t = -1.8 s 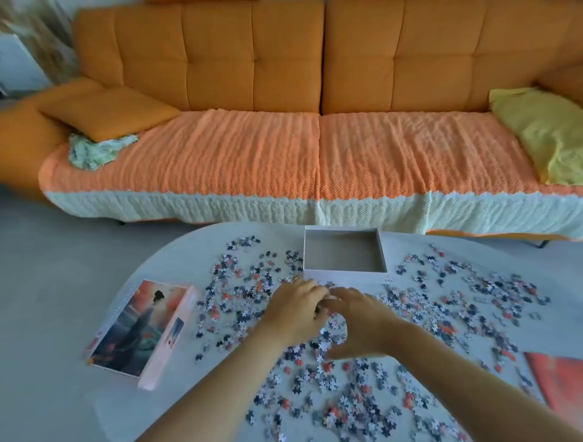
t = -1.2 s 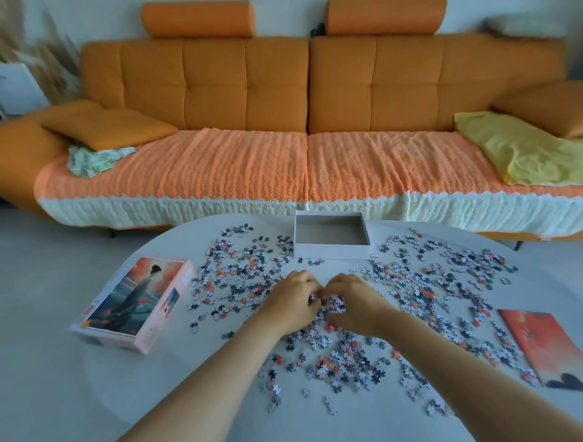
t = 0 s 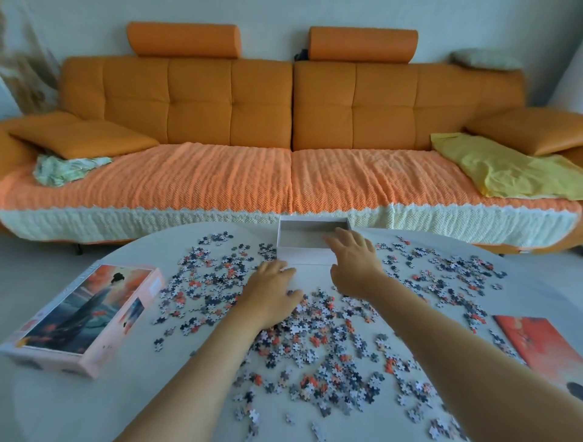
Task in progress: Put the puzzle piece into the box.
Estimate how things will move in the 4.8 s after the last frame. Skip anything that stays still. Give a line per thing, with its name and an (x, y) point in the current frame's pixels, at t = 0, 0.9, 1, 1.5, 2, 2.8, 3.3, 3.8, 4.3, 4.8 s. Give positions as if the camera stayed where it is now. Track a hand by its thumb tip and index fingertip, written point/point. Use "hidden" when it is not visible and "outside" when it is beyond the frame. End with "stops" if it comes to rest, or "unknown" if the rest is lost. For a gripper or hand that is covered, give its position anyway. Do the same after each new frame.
white open puzzle box tray: (313, 240) (315, 265) stops
red folded picture sheet: (545, 354) (545, 354) (545, 354) (545, 354) (545, 354) (545, 354) (514, 332) (461, 303) (341, 260) (318, 265)
handful of puzzle pieces: hidden (311, 321) (311, 317) (315, 282) (320, 271) (321, 274) (321, 274) (321, 274) hidden hidden
left hand: (300, 286)/(296, 266) (314, 324)/(317, 294) (312, 322)/(314, 295) (309, 285)/(314, 280) (311, 258)/(308, 267) (505, 320)/(506, 298) (497, 322)/(495, 302) (436, 278)/(437, 273) (311, 254)/(309, 244) (306, 263)/(307, 260)
right hand: (337, 265)/(325, 235) (311, 331)/(310, 306) (311, 328)/(315, 307) (323, 285)/(316, 279) (331, 259)/(324, 262) (506, 336)/(507, 322) (497, 335)/(496, 296) (440, 316)/(455, 269) (356, 288)/(356, 252) (341, 268)/(325, 255)

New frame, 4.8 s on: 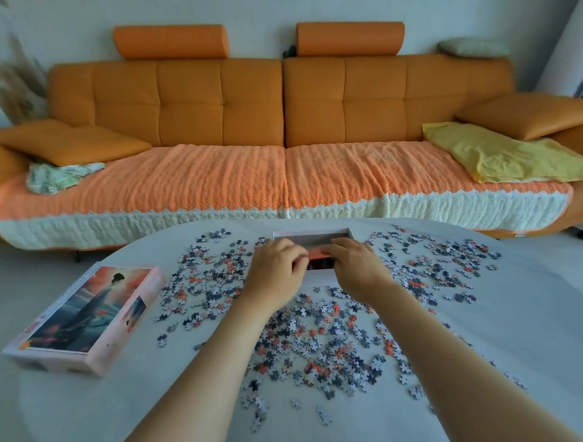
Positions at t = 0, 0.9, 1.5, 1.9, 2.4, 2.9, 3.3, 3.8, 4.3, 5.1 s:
red folded picture sheet: (316, 255) (306, 263) stops
handful of puzzle pieces: hidden (323, 311) (315, 313) (314, 298) (312, 254) (294, 259) (294, 259) (294, 259) (294, 259) hidden
handful of puzzle pieces: hidden hidden hidden hidden hidden hidden (316, 322) (309, 315) (309, 304) (312, 259)
left hand: (304, 254)/(305, 251) (321, 307)/(321, 292) (310, 316)/(313, 296) (306, 298)/(311, 294) (312, 256)/(315, 245) (309, 296)/(313, 283) (308, 336)/(302, 302) (305, 321)/(303, 296) (293, 302)/(302, 305) (299, 260)/(308, 259)
right hand: (339, 257)/(322, 246) (327, 313)/(316, 289) (320, 320)/(324, 295) (323, 307)/(322, 298) (328, 252)/(320, 243) (322, 309)/(304, 300) (327, 332)/(329, 294) (315, 322)/(312, 300) (320, 305)/(314, 300) (334, 250)/(316, 253)

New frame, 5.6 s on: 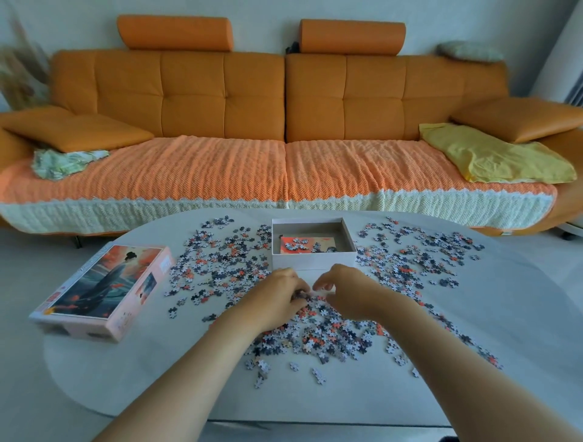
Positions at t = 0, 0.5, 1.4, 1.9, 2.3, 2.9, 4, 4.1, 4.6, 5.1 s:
handful of puzzle pieces: hidden (316, 300) (304, 254) (313, 243) hidden hidden hidden hidden hidden hidden
handful of puzzle pieces: hidden hidden hidden hidden hidden (309, 305) (311, 296) (309, 294) (306, 236) hidden
left hand: (310, 295)/(313, 283) (314, 304)/(313, 282) (302, 259)/(305, 255) (314, 240)/(316, 235) (289, 246)/(297, 225) (289, 278)/(299, 266) (310, 305)/(306, 296) (305, 301)/(303, 294) (301, 240)/(299, 232) (301, 263)/(300, 250)
right hand: (330, 294)/(311, 285) (323, 315)/(322, 286) (312, 268)/(313, 261) (323, 232)/(316, 237) (321, 247)/(306, 251) (334, 288)/(316, 276) (314, 305)/(310, 299) (312, 303)/(308, 296) (325, 236)/(312, 232) (324, 262)/(319, 258)

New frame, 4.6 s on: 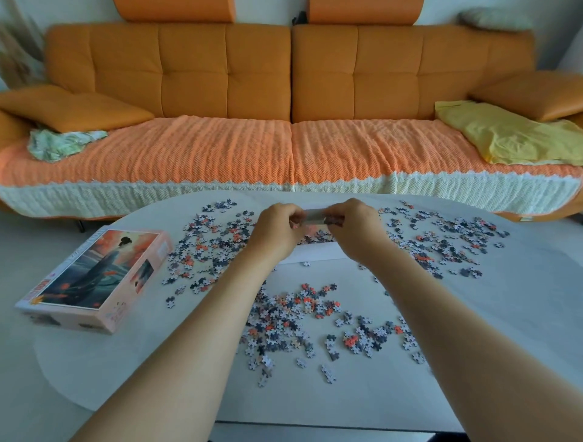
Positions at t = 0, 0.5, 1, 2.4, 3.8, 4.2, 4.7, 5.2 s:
white open puzzle box tray: (312, 235) (322, 233) (338, 237) stops
handful of puzzle pieces: hidden hidden hidden (255, 290) (327, 234) hidden hidden hidden
left hand: (309, 225)/(307, 216) (309, 250)/(308, 235) (315, 264)/(318, 233) (249, 297)/(253, 269) (322, 239)/(331, 223) (302, 242)/(308, 242) (300, 304)/(303, 273) (309, 315)/(303, 267)
right hand: (335, 221)/(321, 216) (335, 249)/(329, 244) (339, 260)/(324, 244) (263, 297)/(259, 278) (345, 232)/(324, 227) (328, 249)/(312, 251) (326, 281)/(300, 280) (322, 325)/(324, 276)

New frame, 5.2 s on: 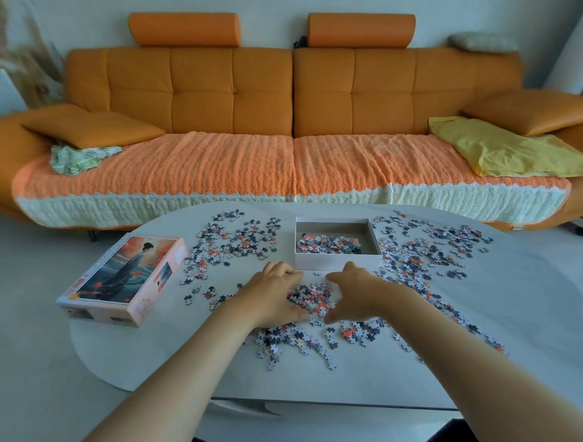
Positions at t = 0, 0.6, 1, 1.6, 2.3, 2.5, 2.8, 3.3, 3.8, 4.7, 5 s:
handful of puzzle pieces: (311, 296) (311, 287) (309, 274) (333, 241) hidden hidden hidden hidden hidden hidden hidden
handful of puzzle pieces: hidden hidden hidden hidden hidden hidden hidden (355, 298) (357, 297) (339, 229) (335, 243)
left hand: (311, 310)/(305, 268) (310, 295)/(312, 288) (305, 271)/(309, 272) (328, 227)/(327, 241) (338, 287)/(341, 275) (356, 304)/(346, 276) (383, 333)/(370, 279) (371, 307)/(361, 272) (360, 306)/(362, 282) (334, 231)/(332, 230) (332, 234)/(332, 238)
right hand: (322, 319)/(324, 277) (311, 294)/(307, 284) (312, 275)/(309, 276) (346, 234)/(327, 231) (372, 275)/(350, 274) (380, 296)/(353, 277) (388, 295)/(383, 268) (366, 299)/(357, 281) (357, 309)/(351, 286) (349, 231)/(343, 229) (338, 233)/(331, 235)

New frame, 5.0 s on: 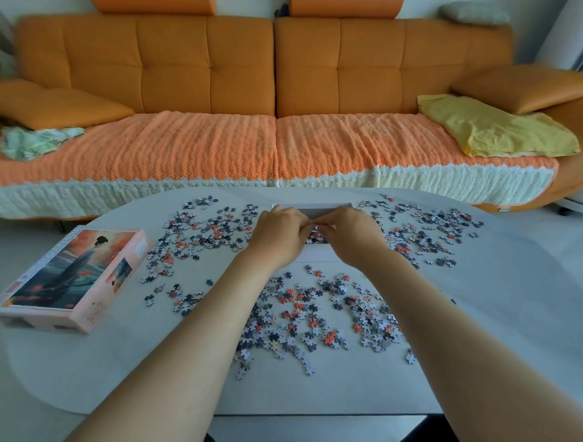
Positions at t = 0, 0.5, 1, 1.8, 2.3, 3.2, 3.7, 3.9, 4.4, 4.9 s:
handful of puzzle pieces: hidden hidden (238, 294) (235, 292) (259, 262) hidden hidden hidden hidden hidden
handful of puzzle pieces: hidden hidden hidden hidden hidden hidden (212, 243) (210, 248) (249, 288) (278, 286)
left hand: (311, 222)/(312, 226) (273, 276)/(271, 242) (238, 301)/(238, 264) (227, 300)/(235, 278) (260, 270)/(260, 256) (256, 209)/(266, 205) (206, 248)/(213, 239) (204, 252)/(210, 251) (242, 287)/(256, 278) (274, 299)/(274, 267)
right hand: (318, 221)/(311, 223) (275, 271)/(270, 245) (236, 311)/(243, 275) (241, 302)/(245, 279) (273, 262)/(266, 265) (292, 214)/(278, 213) (220, 251)/(216, 231) (224, 257)/(213, 243) (271, 288)/(251, 295) (277, 305)/(282, 269)

